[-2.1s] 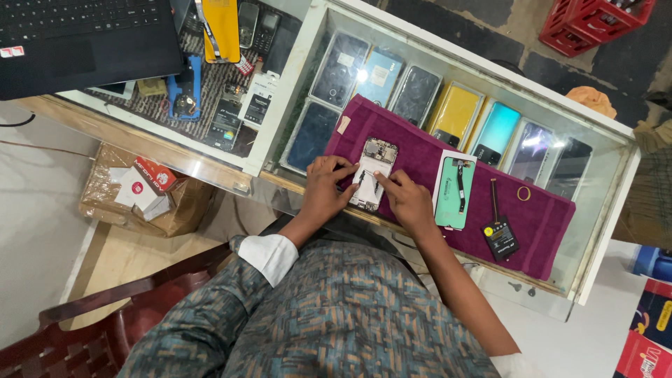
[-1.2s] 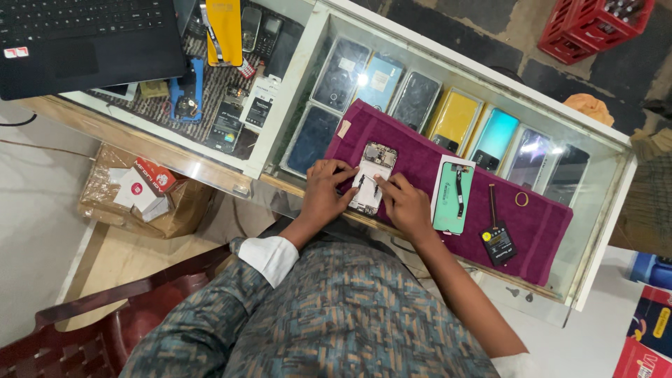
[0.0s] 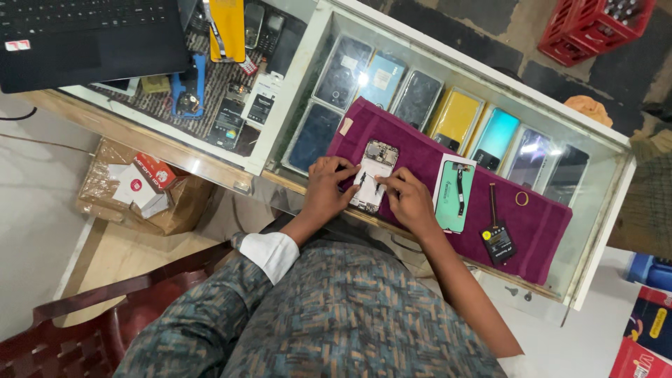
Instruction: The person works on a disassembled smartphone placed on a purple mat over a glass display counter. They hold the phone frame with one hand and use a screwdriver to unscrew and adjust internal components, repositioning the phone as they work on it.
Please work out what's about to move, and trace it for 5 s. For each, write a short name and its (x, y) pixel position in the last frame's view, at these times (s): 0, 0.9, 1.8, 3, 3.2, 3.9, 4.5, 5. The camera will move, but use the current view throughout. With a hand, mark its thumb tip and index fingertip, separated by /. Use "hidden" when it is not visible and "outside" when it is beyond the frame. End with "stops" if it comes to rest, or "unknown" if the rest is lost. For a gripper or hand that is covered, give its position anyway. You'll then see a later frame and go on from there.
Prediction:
left hand: (357, 190)/(360, 168) (358, 190)/(360, 168) (358, 191)/(361, 170) (358, 177)/(359, 162) stops

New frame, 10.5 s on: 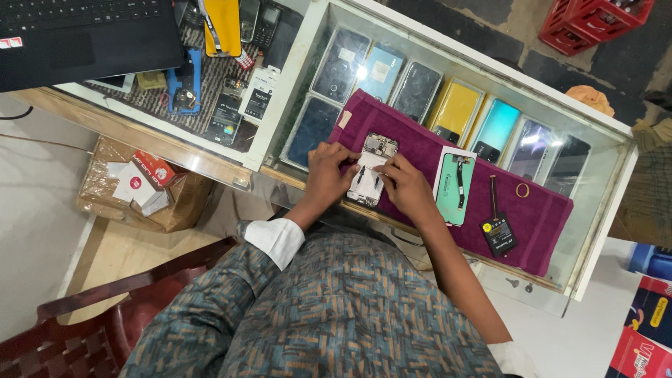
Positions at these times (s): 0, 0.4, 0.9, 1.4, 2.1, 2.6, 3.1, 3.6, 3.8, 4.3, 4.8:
thin metal screwdriver: (376, 170) (377, 170) (379, 172) (383, 174) (382, 174) (381, 175) (384, 175) stops
left hand: (360, 168)/(359, 156) (359, 167)/(359, 156) (360, 167)/(359, 156) (359, 168)/(358, 156) (360, 168)/(359, 156) (360, 169)/(361, 156) (361, 168)/(362, 159) (377, 215)/(382, 177) (378, 220)/(382, 177) (371, 216)/(382, 189) (363, 207)/(365, 194)
right hand: (379, 177)/(375, 169) (378, 177)/(377, 167) (378, 180)/(382, 172) (379, 179)/(383, 172) (378, 180)/(380, 170) (382, 179)/(387, 169) (385, 175)/(385, 169) (385, 172)/(387, 173) (385, 174)/(388, 174) (397, 184)/(392, 176) (393, 184)/(396, 177)

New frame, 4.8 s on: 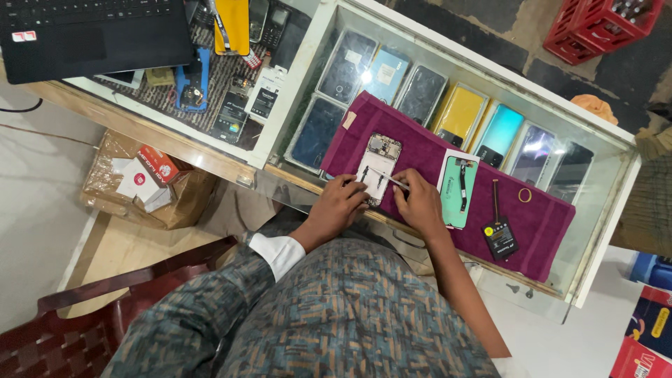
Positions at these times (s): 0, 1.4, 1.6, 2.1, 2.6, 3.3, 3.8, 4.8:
left hand: (365, 208)/(367, 196) (353, 202)/(354, 192) (353, 202)/(353, 169) (357, 187)/(352, 168) (352, 175)/(349, 170) (356, 173)/(356, 167) (360, 169)/(369, 164) (354, 158)/(366, 166)

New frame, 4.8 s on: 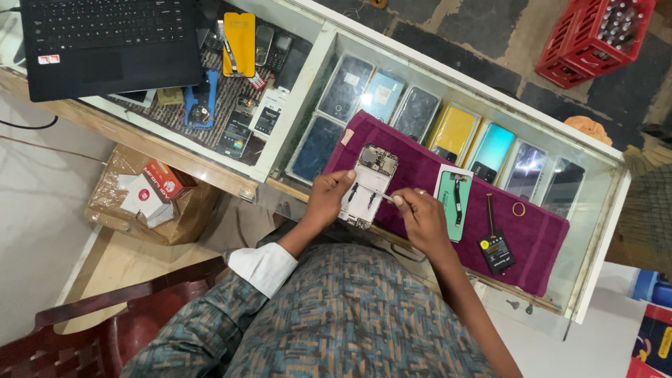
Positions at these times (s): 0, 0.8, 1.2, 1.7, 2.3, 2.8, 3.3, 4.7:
disassembled smartphone frame: (369, 187) (375, 188) (370, 205) (366, 209) (368, 207) (369, 208) stops
thin metal screwdriver: (381, 195) (385, 196) (383, 212) (380, 216) (383, 212) (385, 215) (383, 215) (388, 222)
left hand: (353, 173)/(364, 181) (359, 174)/(371, 181) (371, 195)/(376, 196) (367, 199)/(373, 200) (366, 202)/(371, 200) (369, 208)/(373, 205) (366, 205)/(373, 205) (375, 216)/(378, 209)
right hand: (393, 196)/(394, 198) (398, 198)/(398, 202) (392, 211)/(390, 224) (388, 215)/(386, 214) (394, 218)/(396, 213) (399, 218)/(400, 214) (395, 220)/(397, 217) (399, 220)/(395, 233)

